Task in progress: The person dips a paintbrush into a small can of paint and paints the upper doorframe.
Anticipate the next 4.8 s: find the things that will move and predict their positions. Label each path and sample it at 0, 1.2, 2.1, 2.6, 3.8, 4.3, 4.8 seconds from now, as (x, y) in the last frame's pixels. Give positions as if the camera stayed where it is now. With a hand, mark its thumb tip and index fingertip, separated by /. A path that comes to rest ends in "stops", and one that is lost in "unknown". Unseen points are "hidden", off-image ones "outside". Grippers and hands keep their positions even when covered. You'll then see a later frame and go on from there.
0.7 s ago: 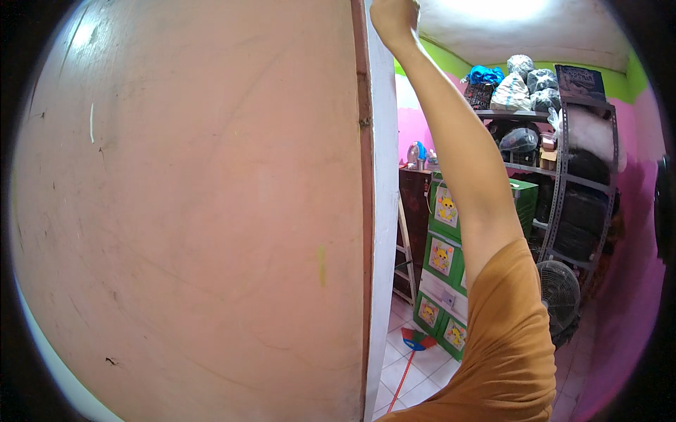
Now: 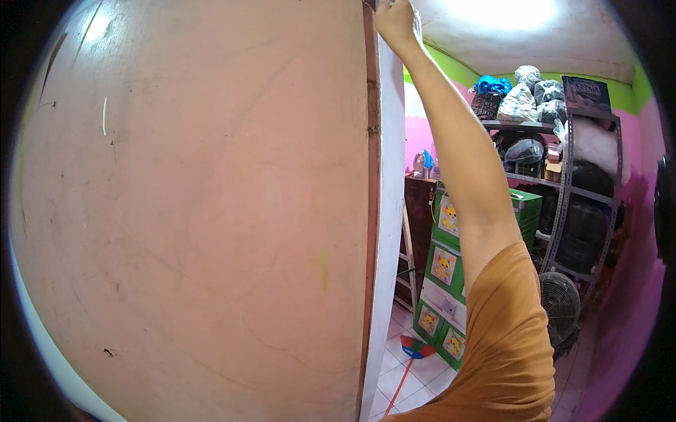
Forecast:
small paintbrush with red-tipped handle: (417, 23) hidden hidden hidden hidden hidden (617, 301)
right hand: outside/(384, 0) outside unknown

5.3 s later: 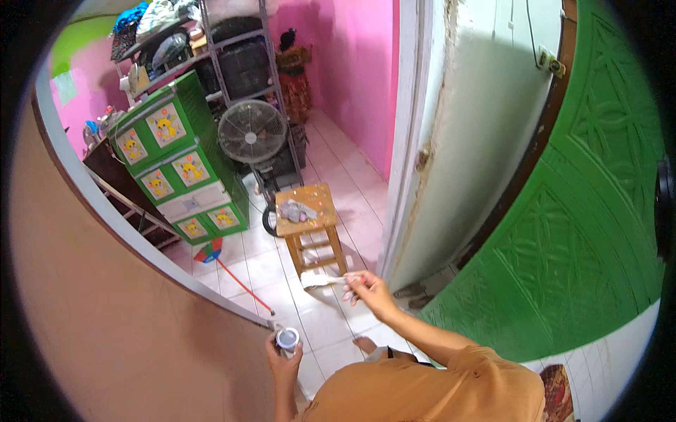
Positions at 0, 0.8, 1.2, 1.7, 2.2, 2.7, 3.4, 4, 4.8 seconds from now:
small paintbrush with red-tipped handle: (330, 280) (380, 347) (374, 365) (364, 358) (358, 308) (290, 283) (140, 194) hidden hidden
small paint can: (287, 340) (333, 357) (350, 361) (350, 358) (337, 332) (277, 301) (225, 341) (227, 365) (216, 363)
left hand: (300, 346)/(278, 334) (344, 367)/(321, 347) (360, 373)/(339, 350) (363, 368)/(341, 348) (351, 339)/(323, 322) (290, 307)/(263, 294) (237, 339)/(215, 340) (241, 360)/(225, 373) (234, 358)/(218, 371)
right hand: (350, 280)/(345, 278) (405, 343)/(400, 339) (383, 365)/(383, 356) (366, 359)/(368, 351) (373, 285)/(370, 289) (308, 260)/(308, 264) (159, 170)/(157, 177) unknown

